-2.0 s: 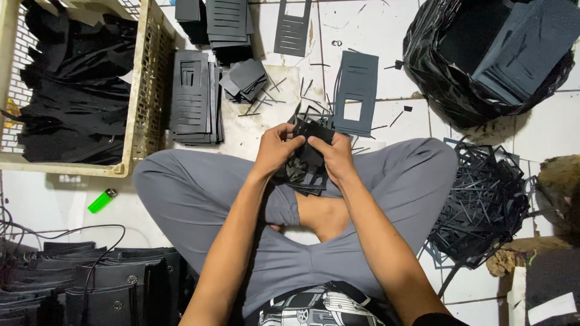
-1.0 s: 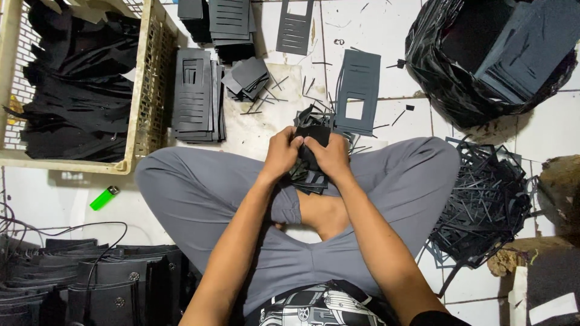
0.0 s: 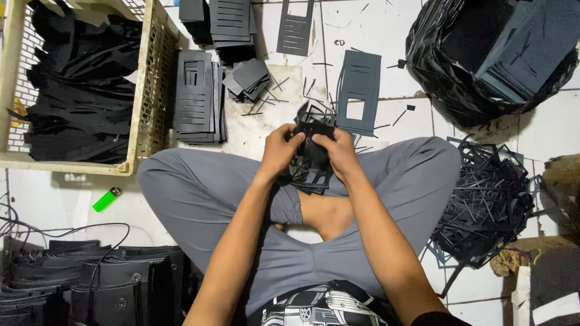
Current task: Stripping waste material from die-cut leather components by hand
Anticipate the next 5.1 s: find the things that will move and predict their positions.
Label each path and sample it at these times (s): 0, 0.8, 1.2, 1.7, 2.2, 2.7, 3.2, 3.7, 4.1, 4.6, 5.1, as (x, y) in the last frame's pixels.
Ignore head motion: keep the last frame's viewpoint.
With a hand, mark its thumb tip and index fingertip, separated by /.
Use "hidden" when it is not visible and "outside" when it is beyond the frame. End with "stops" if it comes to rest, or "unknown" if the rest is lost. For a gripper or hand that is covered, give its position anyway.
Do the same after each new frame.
black slotted leather wallet panel: (313, 140) (307, 126) (307, 130) (304, 129) (305, 130) (305, 125) (306, 125) (308, 132) stops
left hand: (302, 137)/(300, 134) (308, 137)/(307, 131) (304, 138)/(305, 140) (299, 132)/(298, 133) (307, 141)/(301, 138) (306, 134)/(301, 127) (304, 133)/(300, 128) (301, 135)/(301, 132) (300, 132)/(300, 130) (297, 128)/(299, 134) (291, 129)/(296, 114)
right hand: (316, 136)/(317, 133) (315, 136)/(316, 134) (312, 139)/(312, 139) (315, 138)/(316, 138) (313, 139)/(315, 143) (317, 133)/(316, 135) (311, 140)/(307, 124) (308, 141)/(308, 129) (326, 121)/(313, 121) (321, 136)/(324, 128) (325, 134)/(326, 123)

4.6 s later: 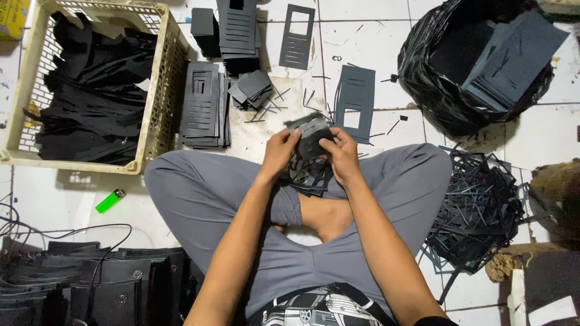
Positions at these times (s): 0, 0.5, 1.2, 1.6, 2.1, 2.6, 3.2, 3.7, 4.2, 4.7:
black slotted leather wallet panel: (312, 136) (310, 135) (223, 105) (203, 103) stops
black slotted leather wallet panel with blue-grey back: (354, 104) (354, 104) (354, 104) (354, 104) (354, 104) (354, 104) (350, 106) (317, 148) (312, 162) (295, 153)
left hand: (299, 131)/(300, 138) (293, 132)/(298, 119) (193, 110)/(187, 97) (197, 115)/(196, 108) (268, 139)/(268, 132) (270, 144)/(267, 139) (273, 137)/(273, 128) (307, 139)/(309, 121) (308, 139)/(305, 142) (286, 131)/(288, 134)
right hand: (321, 140)/(323, 132) (324, 138)/(325, 128) (235, 122)/(240, 107) (247, 127)/(244, 119) (331, 133)/(321, 127) (347, 141)/(344, 122) (350, 125)/(351, 113) (340, 132)/(334, 133) (308, 139)/(308, 140) (319, 127)/(314, 128)

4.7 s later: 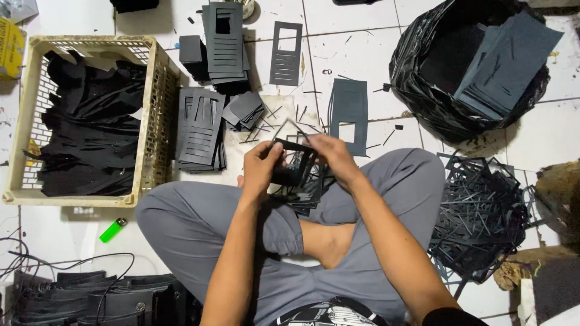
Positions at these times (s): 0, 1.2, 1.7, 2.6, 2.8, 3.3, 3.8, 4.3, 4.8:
black slotted leather wallet panel with blue-grey back: (292, 166) (313, 147) (289, 151) (293, 144) (295, 147) (289, 140) (288, 138) (286, 142) (291, 140)
left hand: (280, 145)/(283, 148) (275, 138)/(259, 137) (279, 145)/(282, 155) (283, 147)/(288, 147) (284, 143)/(288, 145) (291, 148)/(289, 146) (293, 150)/(290, 150) (281, 145)/(280, 143) (297, 150)/(290, 143)
right hand: (312, 139)/(308, 140) (327, 137)/(323, 135) (300, 170)/(306, 179) (308, 154)/(308, 141) (307, 154)/(307, 139) (304, 147)/(301, 143) (299, 155)/(302, 143) (323, 134)/(322, 137) (304, 152)/(303, 149)

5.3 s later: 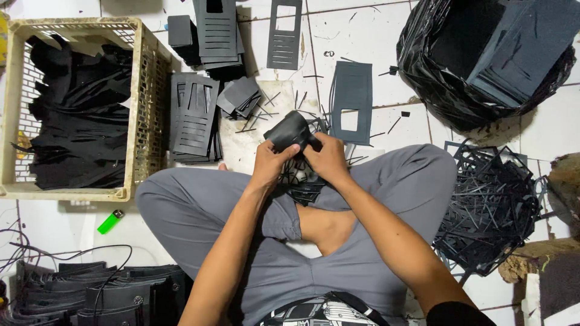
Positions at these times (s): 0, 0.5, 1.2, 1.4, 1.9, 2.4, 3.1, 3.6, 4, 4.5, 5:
black slotted leather wallet panel with blue-grey back: (290, 132) (289, 134) (280, 131) (291, 133) (298, 139) (298, 138) (297, 138) (296, 140) (293, 137) (298, 136) (302, 139)
left hand: (300, 147)/(294, 141) (295, 143)/(289, 137) (280, 136)/(274, 129) (292, 140)/(286, 131) (290, 141)/(292, 149) (301, 143)/(299, 144) (299, 143)/(297, 143) (293, 140)/(293, 146) (292, 136)/(293, 142) (300, 142)/(299, 142) (297, 141)/(296, 142)
right hand: (309, 146)/(311, 150) (308, 146)/(301, 137) (328, 126)/(335, 147) (320, 143)/(314, 134) (309, 143)/(308, 143) (308, 144)/(307, 142) (309, 147)/(306, 144) (302, 143)/(302, 131) (326, 130)/(324, 130) (308, 145)/(306, 140) (312, 145)/(308, 141)

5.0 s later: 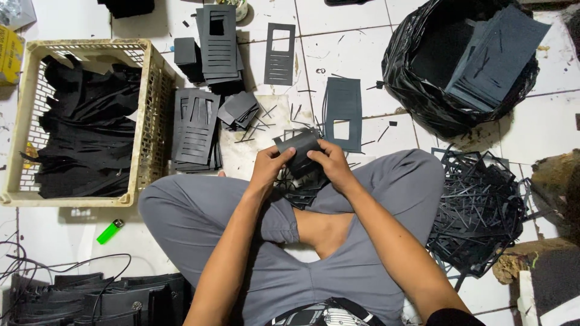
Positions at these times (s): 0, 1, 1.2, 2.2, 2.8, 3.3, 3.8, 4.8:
black slotted leather wallet panel with blue-grey back: (299, 149) (298, 151) (293, 144) (302, 149) (297, 148) (296, 151) (283, 149) (297, 148)
left hand: (295, 150)/(293, 151) (300, 157)/(297, 155) (299, 155)/(296, 155) (296, 144)/(296, 146) (292, 142)/(294, 147) (300, 151)/(292, 146) (274, 141)/(272, 144) (296, 151)/(288, 145)
right hand: (309, 153)/(305, 150) (306, 157)/(307, 159) (311, 151)/(313, 158) (325, 141)/(313, 145) (311, 152)/(305, 145) (304, 162)/(304, 153) stops

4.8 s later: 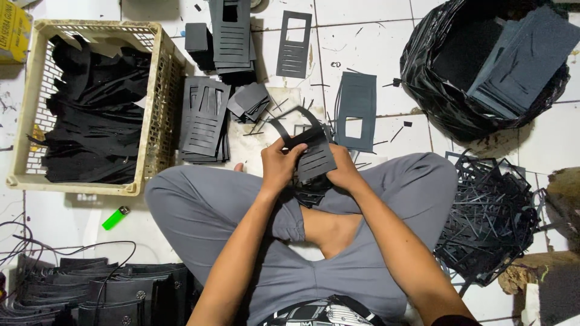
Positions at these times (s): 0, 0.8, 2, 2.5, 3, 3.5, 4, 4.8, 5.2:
left hand: (306, 148)/(299, 141) (311, 148)/(307, 145) (307, 144)/(302, 153) (306, 149)/(305, 150) (305, 147)/(303, 148) (302, 147)/(303, 145) stops

